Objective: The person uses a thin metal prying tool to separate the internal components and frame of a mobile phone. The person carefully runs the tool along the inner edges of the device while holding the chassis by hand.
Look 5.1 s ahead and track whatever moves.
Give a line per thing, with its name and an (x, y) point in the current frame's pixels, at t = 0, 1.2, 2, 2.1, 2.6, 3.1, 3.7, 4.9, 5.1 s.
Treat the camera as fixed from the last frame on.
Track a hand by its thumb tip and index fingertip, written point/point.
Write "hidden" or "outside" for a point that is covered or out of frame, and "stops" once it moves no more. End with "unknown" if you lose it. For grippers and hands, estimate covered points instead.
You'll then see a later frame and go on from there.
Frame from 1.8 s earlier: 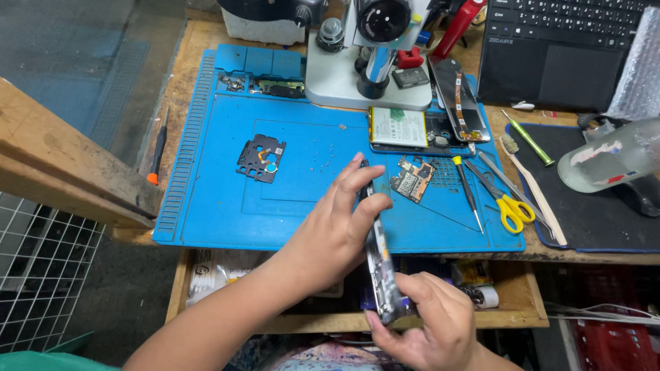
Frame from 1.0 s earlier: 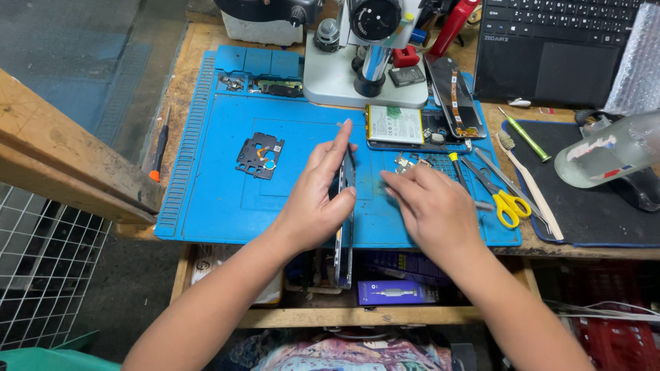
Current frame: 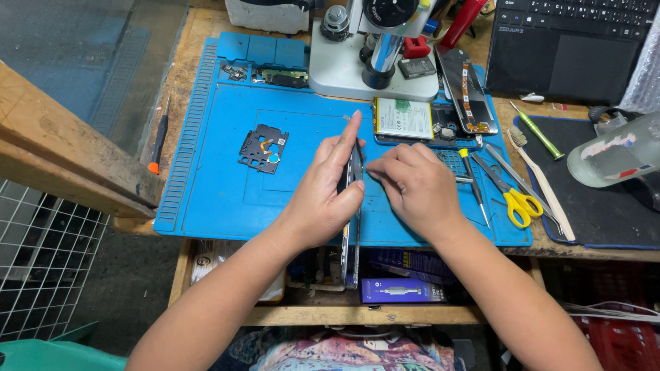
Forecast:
thin metal prying tool: (462, 179) (462, 184) (462, 193) (462, 199) (468, 243) (460, 193) (463, 216) (465, 178) (464, 181)
right hand: (376, 175)/(370, 168) (378, 178)/(370, 166) (379, 188)/(370, 177) (378, 193)/(370, 183) (389, 250)/(369, 230) (374, 174)/(374, 167) (378, 209)/(371, 202) (372, 170)/(374, 163) (372, 170)/(374, 164)

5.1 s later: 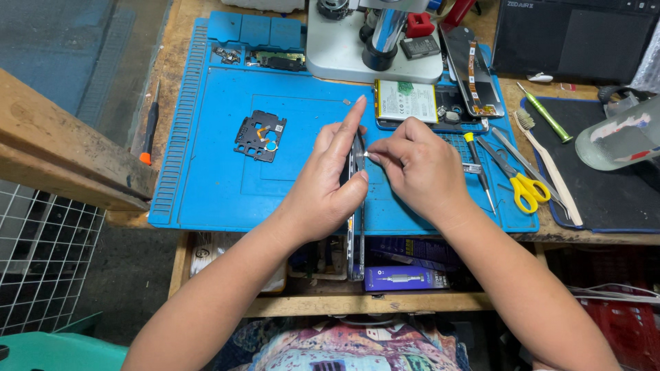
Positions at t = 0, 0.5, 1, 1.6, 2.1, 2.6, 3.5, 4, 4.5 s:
thin metal prying tool: (468, 167) (470, 173) (471, 181) (472, 195) (472, 209) (472, 212) (471, 214) (472, 220) (472, 224)
right hand: (372, 157)/(374, 151) (374, 167)/(374, 160) (372, 175)/(373, 169) (373, 198)/(370, 187) (377, 213)/(367, 202) (375, 215)/(367, 204) (378, 216)/(374, 205) (382, 222)/(373, 211) (384, 231)/(373, 218)

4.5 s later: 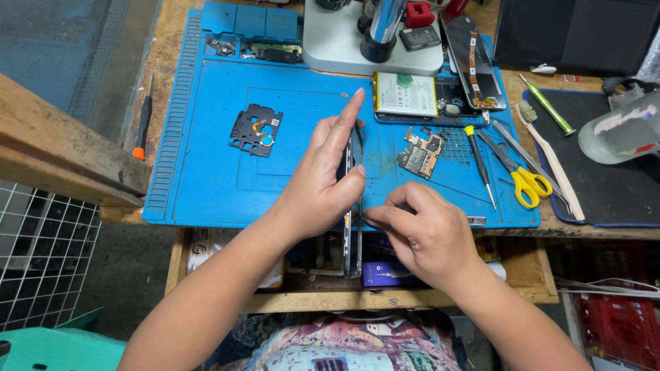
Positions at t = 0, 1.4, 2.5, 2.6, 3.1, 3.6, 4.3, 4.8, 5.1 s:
dark mobile phone chassis: (354, 204) (355, 204) (355, 204) (354, 203) (355, 205) (360, 199) (353, 170) stops
thin metal prying tool: (473, 220) (469, 159) (467, 171) (468, 175) (477, 230) (504, 232) (482, 190) (468, 164) (470, 168)
left hand: (360, 175)/(356, 92) (362, 175)/(358, 93) (359, 174)/(358, 91) (357, 174)/(357, 93) (358, 173)/(356, 92) (361, 165)/(350, 77) (367, 130)/(353, 57) (359, 128)/(355, 57) (359, 128)/(355, 55)
right hand: (384, 227)/(373, 214) (382, 154)/(373, 143) (377, 173)/(372, 160) (378, 175)/(372, 164) (384, 235)/(372, 212) (416, 223)/(398, 200) (415, 208)/(401, 196) (369, 154)/(371, 145) (369, 168)/(366, 159)

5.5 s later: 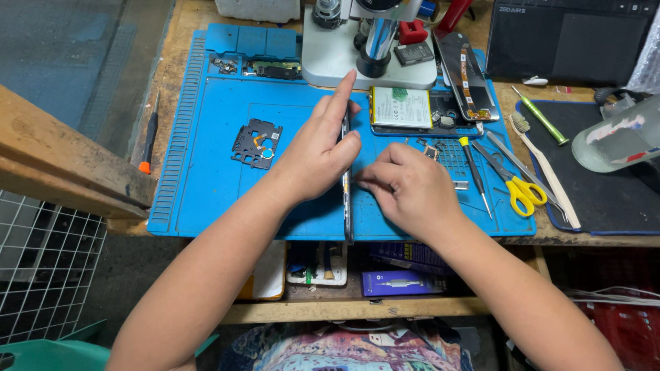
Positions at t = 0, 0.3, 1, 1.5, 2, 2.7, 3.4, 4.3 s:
dark mobile phone chassis: (348, 176) (346, 176) (347, 177) (346, 175) (347, 174) (346, 175) (347, 175) (374, 174)
thin metal prying tool: (459, 184) (459, 195) (461, 210) (463, 216) (465, 224) (464, 224) (479, 217) (451, 213)
left hand: (352, 137)/(348, 71) (352, 138)/(349, 72) (352, 137)/(350, 71) (352, 135)/(351, 69) (351, 135)/(350, 68) (349, 136)/(349, 72) (349, 136)/(349, 70) (385, 131)/(386, 60)
right hand: (361, 185)/(363, 179) (361, 192)/(364, 186) (361, 215)/(359, 207) (366, 218)/(360, 210) (366, 222)/(362, 213) (370, 222)/(363, 213) (380, 216)/(378, 207) (395, 365)/(367, 356)

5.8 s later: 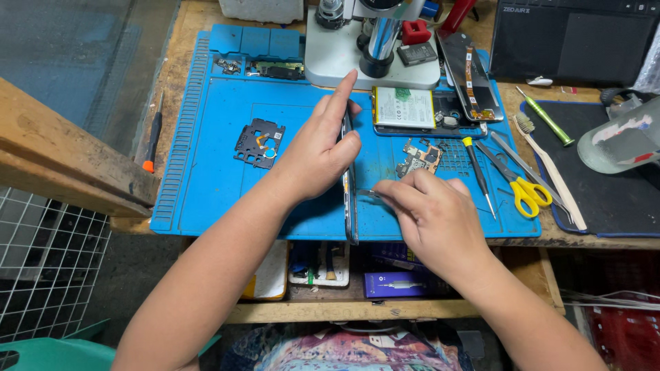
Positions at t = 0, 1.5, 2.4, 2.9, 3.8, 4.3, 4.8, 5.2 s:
thin metal prying tool: (379, 196) (474, 209) (477, 225) (475, 231) (412, 237) (420, 202) (469, 184) (471, 192)
right hand: (388, 204)/(378, 194) (367, 217)/(366, 209) (383, 236)/(368, 225) (380, 238)/(365, 227) (385, 250)/(367, 236) (386, 212)/(377, 199) (379, 192)/(366, 184) (377, 202)/(364, 193)

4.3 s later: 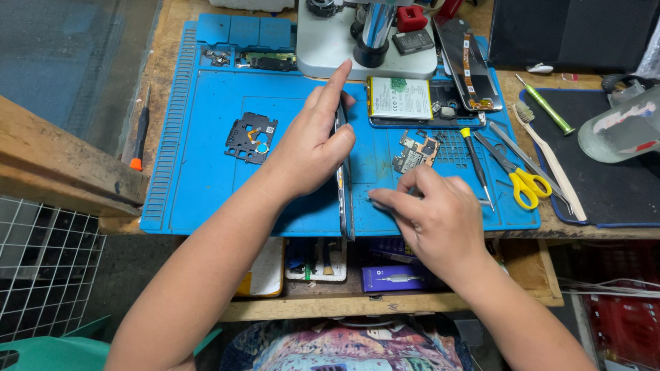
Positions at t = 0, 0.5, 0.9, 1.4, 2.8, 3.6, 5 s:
dark mobile phone chassis: (344, 172) (344, 172) (345, 173) (345, 173) (341, 168) (344, 147) (345, 149)
thin metal prying tool: (417, 196) (466, 177) (468, 186) (476, 227) hidden (423, 201) (478, 217)
left hand: (346, 131)/(347, 60) (347, 132)/(346, 60) (347, 132)/(346, 62) (346, 131)/(343, 61) (345, 127)/(339, 47) (356, 150)/(333, 46) (361, 152)/(345, 68)
right hand: (381, 207)/(372, 194) (374, 186)/(360, 179) (372, 197)/(358, 189) (381, 238)/(360, 225) (385, 236)/(373, 225) (391, 208)/(374, 195) (390, 211)/(374, 199)

